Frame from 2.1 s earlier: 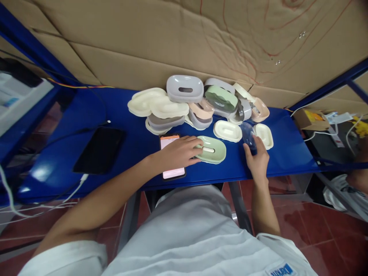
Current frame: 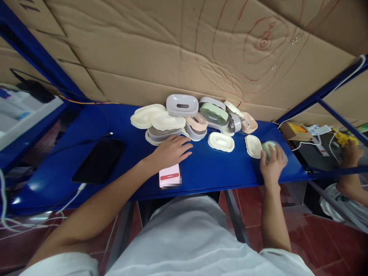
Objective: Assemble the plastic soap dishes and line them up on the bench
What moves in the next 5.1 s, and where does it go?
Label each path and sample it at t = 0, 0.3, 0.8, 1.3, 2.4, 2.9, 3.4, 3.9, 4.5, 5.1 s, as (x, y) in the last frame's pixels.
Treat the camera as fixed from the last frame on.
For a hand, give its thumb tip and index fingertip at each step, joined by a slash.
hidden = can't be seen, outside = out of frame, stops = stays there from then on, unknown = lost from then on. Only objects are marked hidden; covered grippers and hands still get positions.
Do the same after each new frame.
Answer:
cream soap dish base: (254, 146) (249, 153) (203, 161) (199, 157) (200, 151) (200, 143) (199, 144) hidden hidden hidden
grey slotted soap tray: (182, 105) (182, 105) (182, 105) (192, 110) (200, 154) (199, 148) (199, 149) (202, 146) (196, 147) (195, 150)
clear plastic lid: (235, 123) (235, 123) (235, 123) (235, 123) (235, 121) (244, 122) (254, 114) (203, 144) (197, 146) (197, 148)
left hand: (190, 152)/(191, 149) (190, 152)/(190, 149) (194, 169)/(199, 164) (192, 168)/(192, 163) (193, 166)/(190, 164) (194, 160)/(195, 160) (192, 159)/(193, 159) (189, 157)/(195, 151) (190, 156)/(190, 152) (189, 159)/(189, 151)
right hand: (261, 152)/(267, 146) (245, 160)/(245, 156) (206, 138)/(198, 133) (200, 128)/(196, 121) (235, 121)/(237, 119) (247, 122)/(255, 121) (264, 118)/(267, 119) (218, 142)/(212, 139) (202, 166)/(194, 149) (199, 168)/(191, 153)

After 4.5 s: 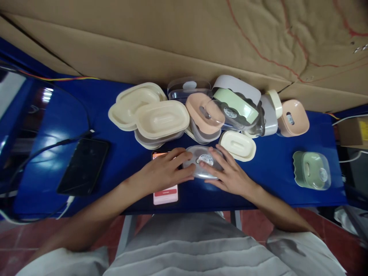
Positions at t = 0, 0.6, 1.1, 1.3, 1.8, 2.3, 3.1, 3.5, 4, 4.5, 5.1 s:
grey slotted soap tray: (201, 163) (200, 166) outside (338, 133) (328, 137) stops
clear plastic lid: (203, 162) (202, 163) (356, 137) (326, 128) (319, 130) stops
peach slotted soap tray: (205, 112) (205, 112) (205, 112) (205, 112) (205, 112) (205, 112) (203, 110) (230, 141) (227, 166) (215, 166) (211, 167)
cream soap dish base: (237, 146) (237, 146) (237, 146) (237, 146) (237, 146) (237, 146) (237, 146) (237, 146) (225, 165) (215, 164) (212, 162)
left hand: (192, 172)/(192, 167) (190, 175)/(191, 165) (192, 174)/(196, 167) (193, 173)/(196, 168) (192, 171)/(195, 168) (193, 171)/(194, 168) (192, 168)/(200, 160) (193, 175)/(204, 168) (197, 174)/(209, 165) (196, 177)/(202, 173) (193, 175)/(198, 172)
right hand: (207, 180)/(198, 163) (203, 180)/(195, 164) (335, 144)/(361, 134) (310, 131)/(326, 125) (314, 153)/(344, 142) (294, 160)/(293, 150) (205, 131)/(206, 118) (243, 164)/(246, 150) (232, 185)/(230, 174) (225, 167)/(213, 156) (189, 76)/(186, 74)

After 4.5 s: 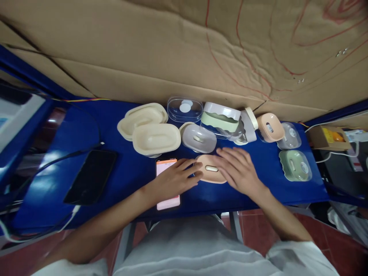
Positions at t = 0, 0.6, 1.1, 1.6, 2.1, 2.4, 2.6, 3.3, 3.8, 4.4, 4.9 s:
peach slotted soap tray: (211, 169) (208, 170) (204, 171) (202, 167) (203, 169) (205, 170) (207, 171) (226, 172) (295, 130) stops
clear plastic lid: (185, 108) (182, 106) (218, 168) (204, 169) (205, 169) (208, 171) (208, 170) (229, 171) (297, 129) (301, 130) (301, 130)
left hand: (195, 180)/(201, 176) (193, 178)/(196, 175) (187, 175)/(189, 169) (194, 183)/(204, 166) (196, 180)/(206, 164) (197, 181)/(207, 168) (197, 181)/(207, 167) (195, 179)/(205, 168) (191, 172)/(204, 164) (167, 148)/(173, 136) (167, 146)/(170, 140)
right hand: (220, 167)/(209, 158) (187, 97)/(184, 96) (225, 174)/(218, 171) (205, 185)/(200, 170) (203, 184)/(199, 170) (205, 186)/(202, 175) (207, 186)/(205, 172) (228, 186)/(233, 172) (286, 131)/(303, 125) (290, 159)/(313, 154) (202, 156)/(196, 146)

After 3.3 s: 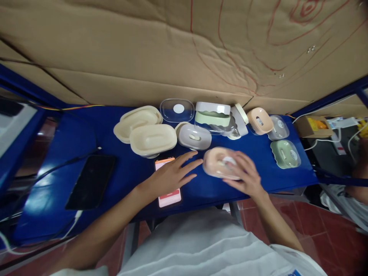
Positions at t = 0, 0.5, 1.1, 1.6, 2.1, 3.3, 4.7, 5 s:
peach slotted soap tray: (222, 163) (282, 122) stops
clear plastic lid: (224, 163) (284, 120) stops
cream soap dish base: (153, 140) (153, 140) (155, 137) (157, 133) (202, 174) (204, 169) hidden hidden
grey slotted soap tray: (194, 137) (194, 137) (194, 137) (195, 136) (207, 143) (205, 169) (209, 169) (210, 168)
clear plastic lid: (177, 110) (177, 110) (177, 110) (177, 110) (177, 110) (180, 117) (211, 168) (212, 167)
left hand: (194, 174)/(203, 162) (190, 168)/(201, 159) (165, 147)/(169, 135) (165, 144)/(167, 138) (204, 190)/(203, 182) (175, 122)/(174, 124) (200, 182)/(206, 167) (201, 182)/(208, 167)
right hand: (226, 178)/(229, 164) (275, 124)/(290, 117) (281, 149)/(300, 142) (198, 152)/(192, 143) (218, 148)/(214, 143) (208, 184)/(203, 178) (210, 183)/(207, 164) (212, 184)/(209, 163)

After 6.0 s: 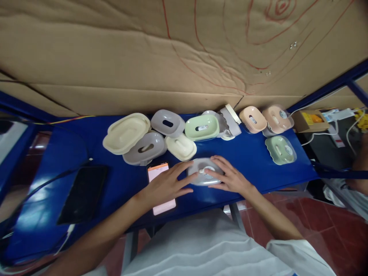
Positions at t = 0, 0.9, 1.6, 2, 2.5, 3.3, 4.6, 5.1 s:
grey slotted soap tray: (205, 172) (288, 146) stops
clear plastic lid: (206, 170) (291, 145) stops
cream soap dish base: (181, 146) (182, 147) (188, 158) (187, 161) (189, 159) (192, 167) (194, 167) hidden
grey slotted soap tray: (167, 123) (167, 123) (167, 123) (166, 124) (216, 159) (211, 163) (192, 167) (191, 167)
clear plastic lid: (203, 130) (203, 130) (203, 130) (203, 130) (203, 130) (203, 130) (204, 136) (190, 163)
left hand: (192, 188)/(197, 173) (182, 166)/(186, 160) (169, 161)/(176, 159) (163, 155)/(167, 153) (174, 167)/(183, 162) (184, 175)/(192, 164) (186, 179)/(186, 173) (186, 178)/(188, 162)
right hand: (212, 184)/(205, 171) (224, 153)/(222, 142) (195, 167)/(194, 165) (172, 138)/(168, 130) (228, 180)/(223, 172) (216, 178)/(211, 171) (200, 149)/(198, 134) (212, 180)/(204, 170)

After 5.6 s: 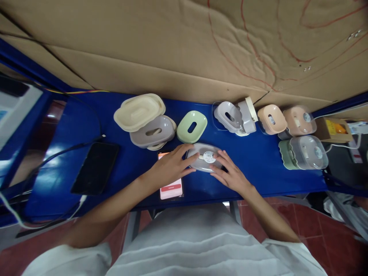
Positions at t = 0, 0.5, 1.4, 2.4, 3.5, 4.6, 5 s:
grey slotted soap tray: (204, 158) (224, 164) (311, 117) stops
clear plastic lid: (206, 156) (230, 163) (316, 114) (318, 112) stops
green slotted soap tray: (192, 127) (192, 127) (192, 127) (195, 138) (208, 159) (208, 161) (240, 156)
grey slotted soap tray: (229, 117) (229, 117) (229, 117) (227, 119) (216, 145) (194, 129) (194, 129)
cream soap dish base: (137, 113) (137, 113) (137, 113) (137, 113) (137, 113) (139, 107) (203, 157)
left hand: (194, 168)/(199, 155) (195, 169)/(204, 157) (193, 165)/(197, 164) (187, 154)/(191, 153) (195, 170)/(199, 167) (141, 120)/(138, 115) (197, 169)/(198, 167)
right hand: (213, 174)/(208, 169) (231, 179)/(234, 156) (300, 124)/(332, 113) (220, 142)/(218, 140) (212, 157)/(210, 150) (211, 175)/(206, 160) (241, 171)/(241, 161)

